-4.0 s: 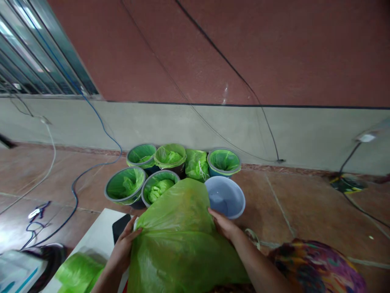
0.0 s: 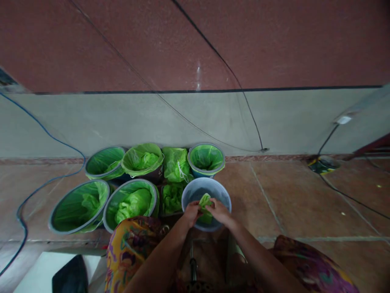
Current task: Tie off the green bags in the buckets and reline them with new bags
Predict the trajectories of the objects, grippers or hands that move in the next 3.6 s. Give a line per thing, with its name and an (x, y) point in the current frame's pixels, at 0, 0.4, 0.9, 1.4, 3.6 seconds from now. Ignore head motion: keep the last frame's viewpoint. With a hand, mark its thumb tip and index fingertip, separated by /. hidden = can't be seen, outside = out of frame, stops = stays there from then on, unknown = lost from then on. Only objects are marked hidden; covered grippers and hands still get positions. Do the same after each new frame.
green plastic bag: (206, 208) (205, 202) (209, 207) (204, 211) (205, 200)
left hand: (205, 206)/(204, 204) (200, 197)/(199, 199) (195, 197)/(195, 201) (193, 197)/(192, 202) (210, 220)/(209, 213)
right hand: (208, 206)/(208, 200) (213, 204)/(215, 200) (225, 198)/(228, 190) (221, 192)/(221, 195) (232, 202)/(231, 204)

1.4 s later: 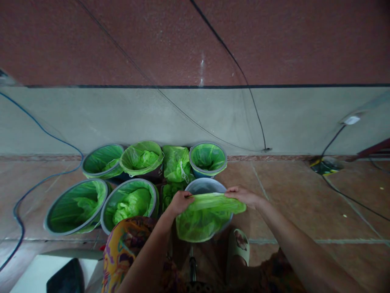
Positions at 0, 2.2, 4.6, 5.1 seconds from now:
green plastic bag: (205, 215) (206, 201) (203, 207) (205, 210)
left hand: (194, 200)/(193, 205) (211, 224)/(210, 215) unknown
right hand: (223, 195)/(223, 198) (234, 204)/(232, 206) (228, 200)/(226, 196) (232, 187)/(227, 188)

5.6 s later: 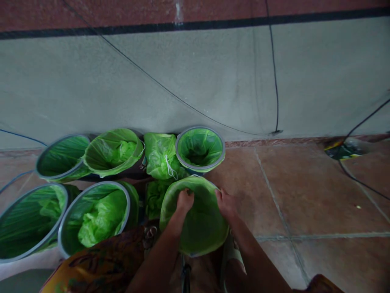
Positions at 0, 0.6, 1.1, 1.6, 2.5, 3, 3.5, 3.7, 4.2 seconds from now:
green plastic bag: (196, 216) (195, 218) (207, 215) (209, 217) (208, 220) (208, 221) (205, 223) (205, 223) (207, 226)
light blue plastic bucket: (196, 217) (195, 218) (207, 217) (209, 218) (208, 222) (207, 223) (205, 225) stops
left hand: (193, 194)/(194, 193) (203, 184)/(206, 180) (197, 185)/(194, 172) (199, 180)/(200, 180) (195, 187)/(194, 182) (200, 183)/(198, 175) (194, 190)/(193, 185) (187, 195)/(190, 185) (209, 182)/(206, 184)

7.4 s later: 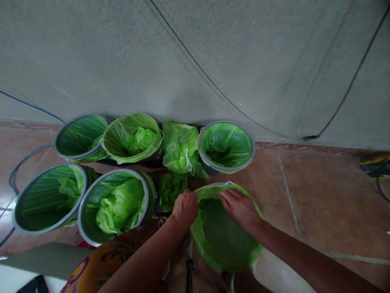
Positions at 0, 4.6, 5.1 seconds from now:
green plastic bag: (225, 227) (229, 219) (224, 222)

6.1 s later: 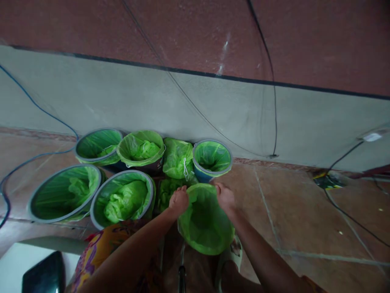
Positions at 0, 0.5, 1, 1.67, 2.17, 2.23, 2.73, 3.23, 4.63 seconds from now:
left hand: (186, 196)/(186, 188) (185, 196)/(186, 196) (186, 199)/(185, 192) (190, 194)/(191, 195) (188, 200)/(188, 191) (189, 201)/(188, 189) (194, 195)/(193, 189) (191, 195)/(190, 189) (195, 193)/(192, 192)
right hand: (217, 186)/(214, 184) (201, 186)/(198, 184) (211, 190)/(208, 189) (203, 190)/(197, 188) (221, 193)/(219, 191) (225, 197)/(224, 195) (219, 195)/(216, 190) unknown

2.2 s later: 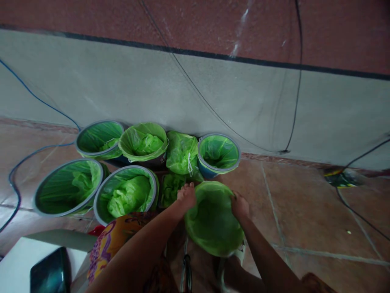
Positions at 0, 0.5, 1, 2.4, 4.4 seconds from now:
left hand: (194, 198)/(193, 186) (199, 193)/(198, 186) (196, 193)/(195, 186) (200, 191)/(197, 189) (204, 179)/(203, 185)
right hand: (231, 195)/(230, 192) (225, 193)/(222, 187) unknown

